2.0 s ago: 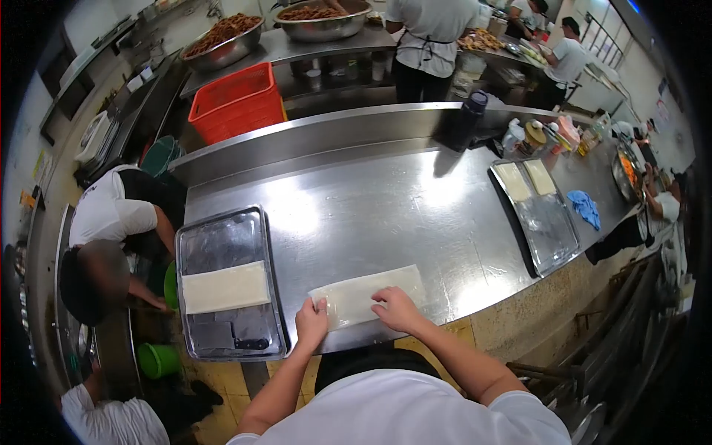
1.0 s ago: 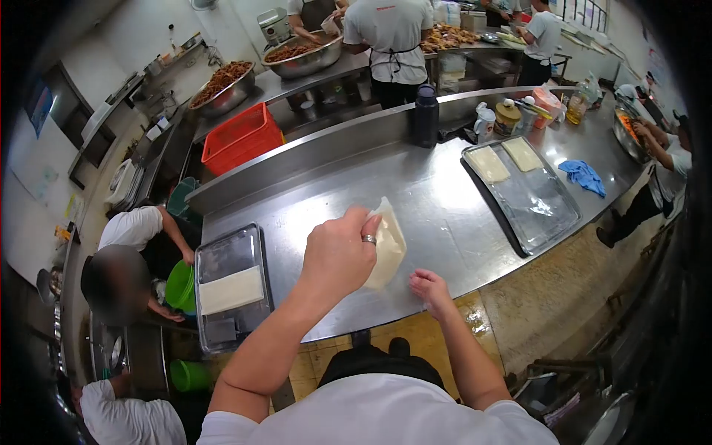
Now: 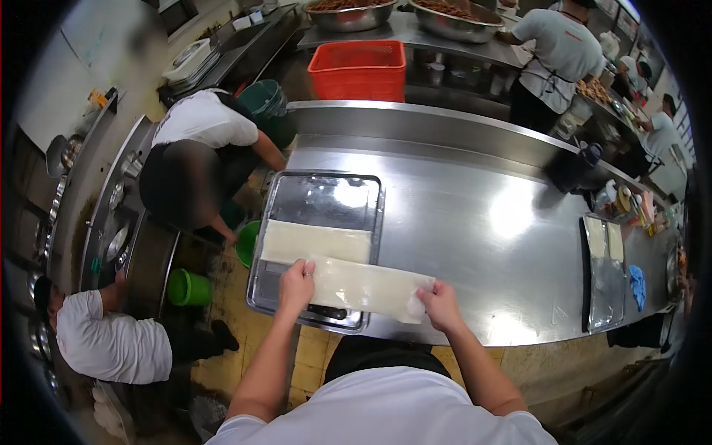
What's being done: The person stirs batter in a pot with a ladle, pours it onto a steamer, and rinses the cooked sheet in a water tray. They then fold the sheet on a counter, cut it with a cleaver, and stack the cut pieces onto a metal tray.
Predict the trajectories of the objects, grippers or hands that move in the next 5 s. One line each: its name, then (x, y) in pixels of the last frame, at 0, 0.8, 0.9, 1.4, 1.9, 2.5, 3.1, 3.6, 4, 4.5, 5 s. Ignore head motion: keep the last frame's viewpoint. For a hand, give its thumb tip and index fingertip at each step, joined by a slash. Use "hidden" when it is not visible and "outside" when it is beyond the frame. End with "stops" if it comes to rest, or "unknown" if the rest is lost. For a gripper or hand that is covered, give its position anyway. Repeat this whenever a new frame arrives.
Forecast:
long folded white rice sheet: (367, 288) (313, 244) stops
left hand: (312, 263)/(306, 271) (267, 219)/(266, 223) (266, 220)/(266, 224) (268, 223)/(267, 227) (268, 246)/(259, 240) (271, 240)/(265, 242) (275, 226)/(270, 229) (264, 216)/(262, 220) (262, 217)/(261, 221) (270, 231)/(264, 228) (252, 261)/(243, 253)
right hand: (418, 291)/(414, 284) (353, 242)/(352, 238) (352, 242)/(352, 238) (355, 243)/(356, 240) (358, 250)/(370, 234) (358, 244)/(362, 245) (352, 242)/(361, 241) (350, 239)/(355, 238) (349, 240)/(354, 239) (352, 248)/(358, 241) (334, 301)/(337, 290)

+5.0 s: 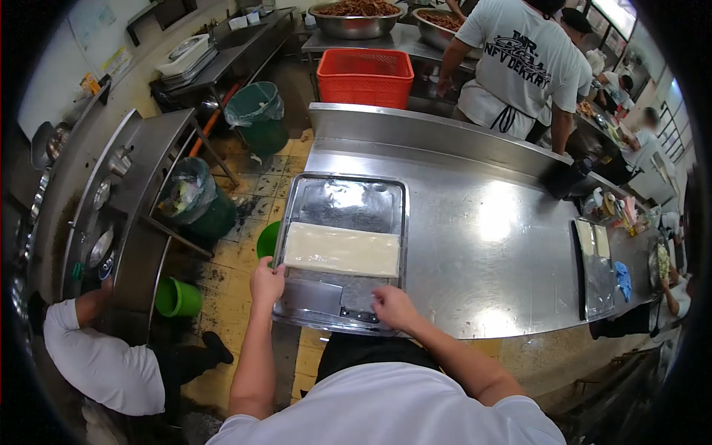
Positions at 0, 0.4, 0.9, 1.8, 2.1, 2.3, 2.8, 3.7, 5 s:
black-handled cleaver: (330, 303) (328, 302) (317, 297) (341, 256) (341, 256) (341, 257) (343, 258) (342, 262) (333, 301)
left hand: (282, 267)/(269, 259) (315, 302)/(303, 292) (288, 252)/(284, 242) (279, 219)/(279, 213) (276, 208)/(275, 202) (289, 208)/(289, 202) (315, 195)/(315, 190) (348, 229)/(350, 223) (297, 231)/(299, 227)
right hand: (374, 304)/(375, 293) (351, 320)/(349, 309) (333, 315)/(345, 309) (336, 270)/(328, 286) (334, 270)/(326, 287) (334, 272)/(327, 288) (338, 273)/(328, 291) (337, 273)/(331, 290) (361, 253)/(368, 239)

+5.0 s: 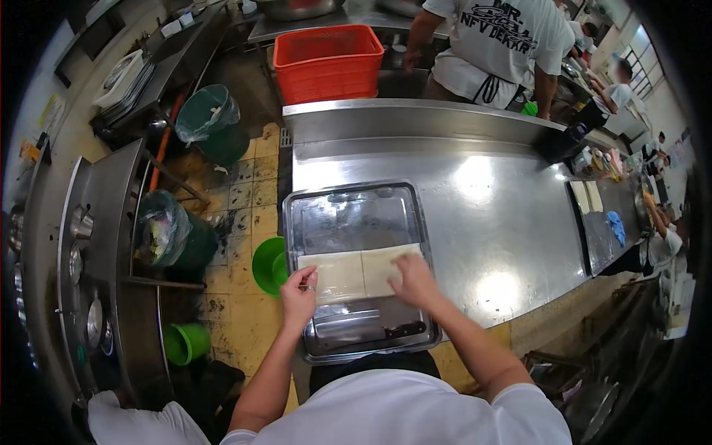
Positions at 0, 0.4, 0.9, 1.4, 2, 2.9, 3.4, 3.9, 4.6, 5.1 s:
square cut rice sheet piece: (390, 270) (392, 272) (394, 272) (397, 284) (404, 325) (425, 346) (439, 353) (478, 355) (563, 366) (601, 327)
square cut rice sheet piece: (333, 278) (333, 278) (333, 278) (333, 278) (334, 280) (333, 280) (331, 281) (371, 299) (553, 331) (590, 300)
left hand: (314, 275)/(314, 268) (349, 304)/(350, 297) (350, 313)/(352, 307) (343, 307)/(345, 300) (338, 264)/(326, 252) (340, 282)/(334, 270) (332, 279)/(333, 273) (373, 297)/(374, 291) (558, 330)/(555, 326) (596, 298)/(592, 298)
right hand: (391, 280)/(394, 263) (385, 261)/(389, 252) (392, 276)/(385, 269) (401, 285)/(391, 281) (416, 330)/(404, 318) (432, 352)/(423, 338) (446, 360)/(439, 343) (486, 361)/(480, 345) (568, 370)/(565, 359) (606, 331)/(602, 324)

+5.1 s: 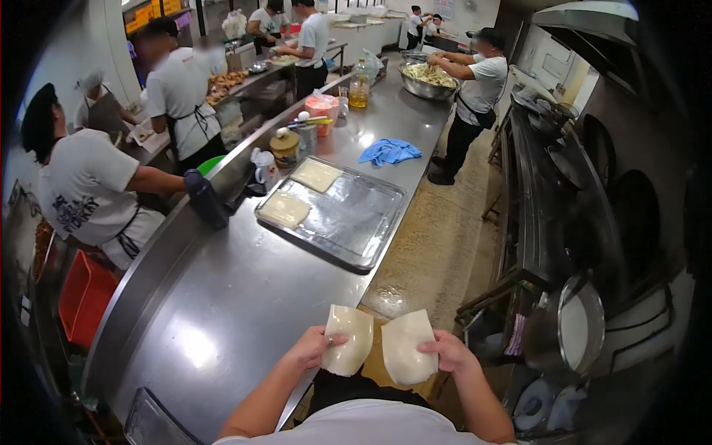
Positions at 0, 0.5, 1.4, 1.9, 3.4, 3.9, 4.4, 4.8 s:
square cut rice sheet piece: (408, 347) (423, 249) (369, 180) (341, 171) (341, 182) stops
square cut rice sheet piece: (348, 339) (367, 252) (347, 220) (340, 218) (345, 211) (335, 215) (315, 213) (316, 214)
left hand: (346, 339)/(350, 334) (366, 250)/(366, 249) (346, 220)/(344, 222) (339, 218)/(336, 221) (343, 212)/(341, 215) (331, 214)/(329, 217) (314, 214)/(311, 217) (315, 213)/(310, 214)
right hand: (420, 348)/(409, 337) (433, 243)/(421, 240) (373, 171)/(364, 173) (344, 162)/(336, 166) (347, 177)/(346, 179) (337, 207)/(336, 217) (318, 208)/(315, 212) (319, 208)/(316, 211)

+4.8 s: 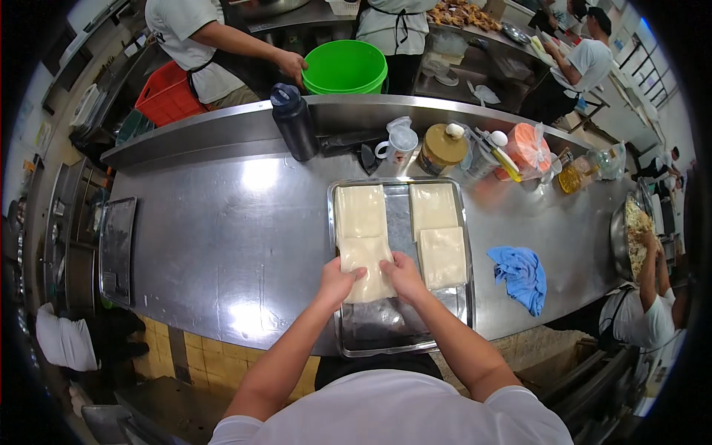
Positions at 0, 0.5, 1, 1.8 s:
left hand: (364, 269)/(362, 260) (364, 271)/(361, 262) (361, 272)/(355, 263) (355, 308)/(356, 297)
right hand: (381, 263)/(379, 258) (382, 264)/(381, 258) (381, 277)/(391, 256) (388, 294)/(397, 289)

